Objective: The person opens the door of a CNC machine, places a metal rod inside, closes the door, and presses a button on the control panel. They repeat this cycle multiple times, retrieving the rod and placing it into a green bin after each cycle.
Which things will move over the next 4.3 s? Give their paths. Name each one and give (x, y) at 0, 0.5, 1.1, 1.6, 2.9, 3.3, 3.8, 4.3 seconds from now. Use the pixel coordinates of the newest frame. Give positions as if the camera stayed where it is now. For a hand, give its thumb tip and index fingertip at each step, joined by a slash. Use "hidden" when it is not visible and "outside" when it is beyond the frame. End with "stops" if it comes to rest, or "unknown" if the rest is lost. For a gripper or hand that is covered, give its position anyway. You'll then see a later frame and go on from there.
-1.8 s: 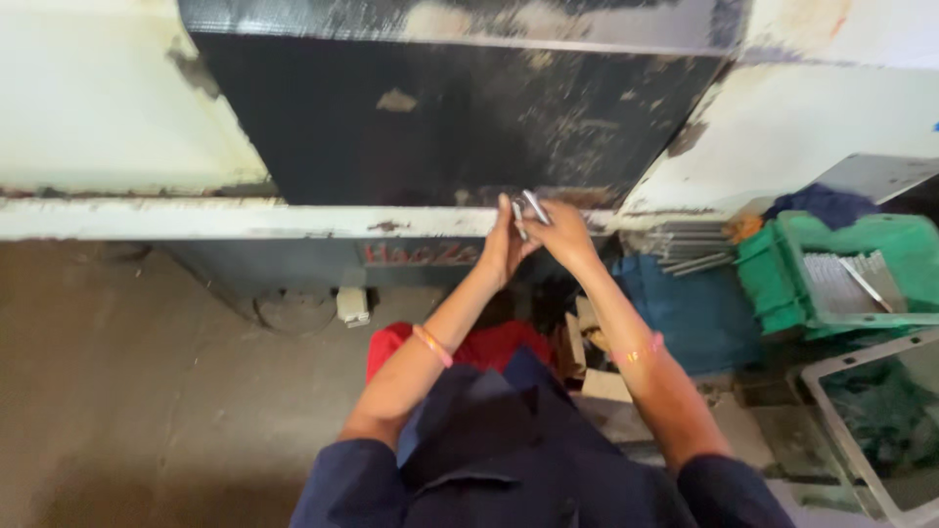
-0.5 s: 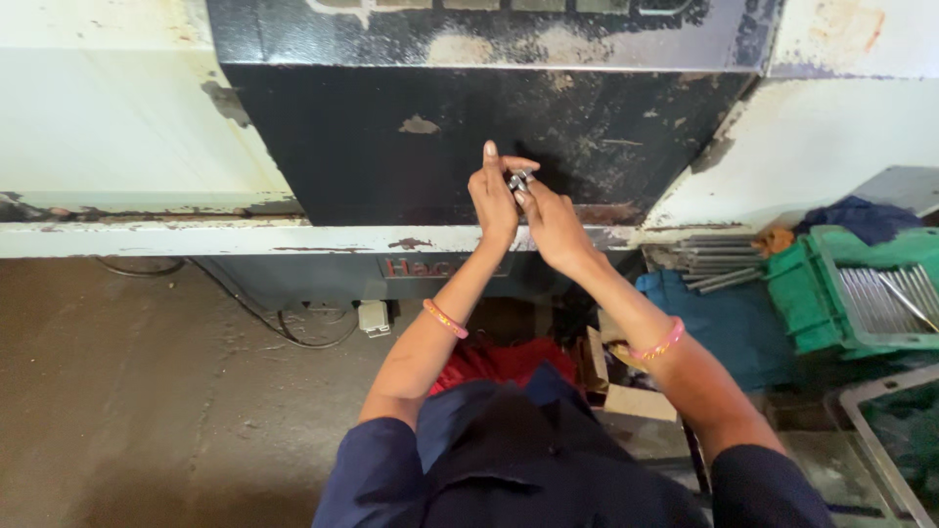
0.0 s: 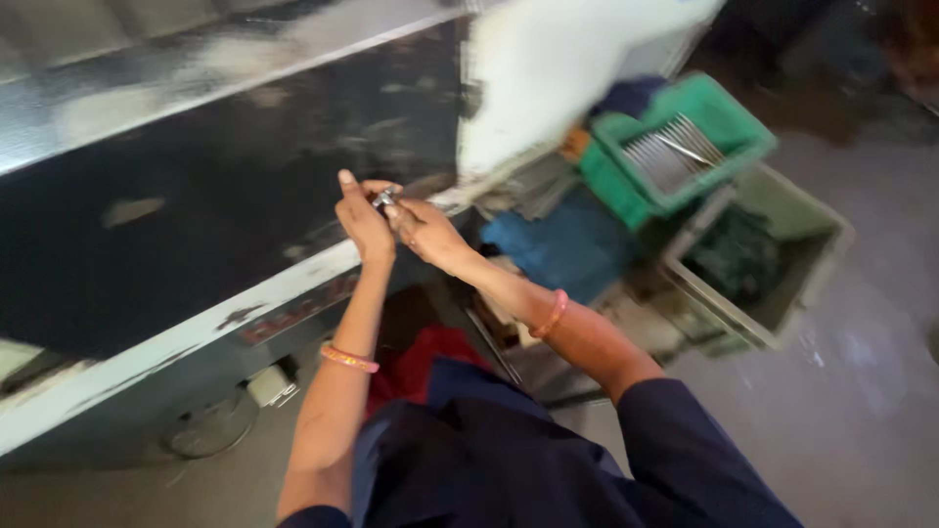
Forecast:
machined metal rod: (390, 201) (614, 218) (697, 173) (671, 151) hidden hidden hidden hidden
flat notched metal gauge: (380, 199) (520, 225) (564, 261) (576, 258) (576, 258) hidden hidden hidden
shiny metal rod: (684, 150) (684, 150) (684, 150) (680, 131) hidden hidden hidden hidden
left hand: (347, 176)/(398, 192) (507, 197)/(519, 236) (574, 226)/(571, 241) (460, 271)/(470, 271) (338, 274)/(345, 263) (211, 211)/(223, 186) outside outside
right hand: (394, 206)/(395, 224) (617, 232)/(615, 250) (693, 183)/(699, 169) (683, 137)/(673, 121) (487, 68)/(486, 62) outside outside outside

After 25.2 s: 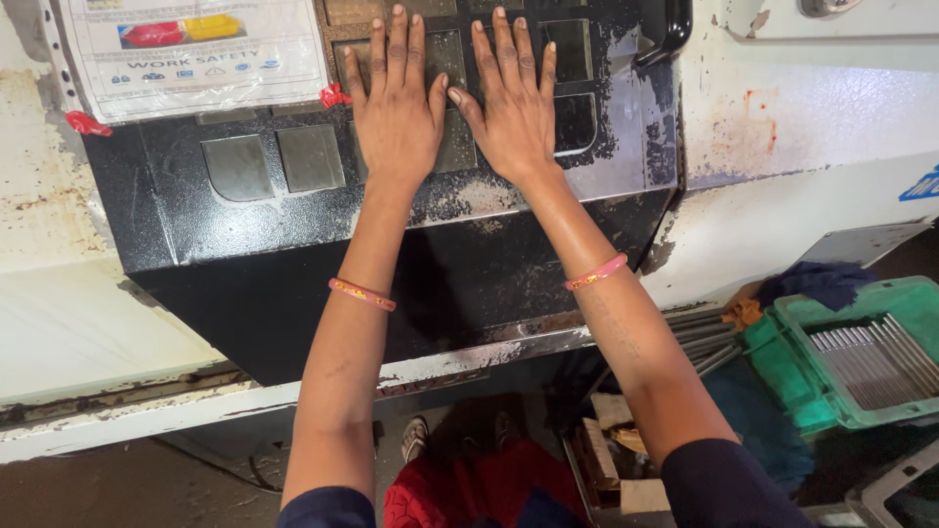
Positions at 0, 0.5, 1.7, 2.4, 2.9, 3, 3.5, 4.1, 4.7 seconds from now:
left hand: (445, 78)/(414, 18) (444, 78)/(414, 17) (443, 78)/(394, 22) stops

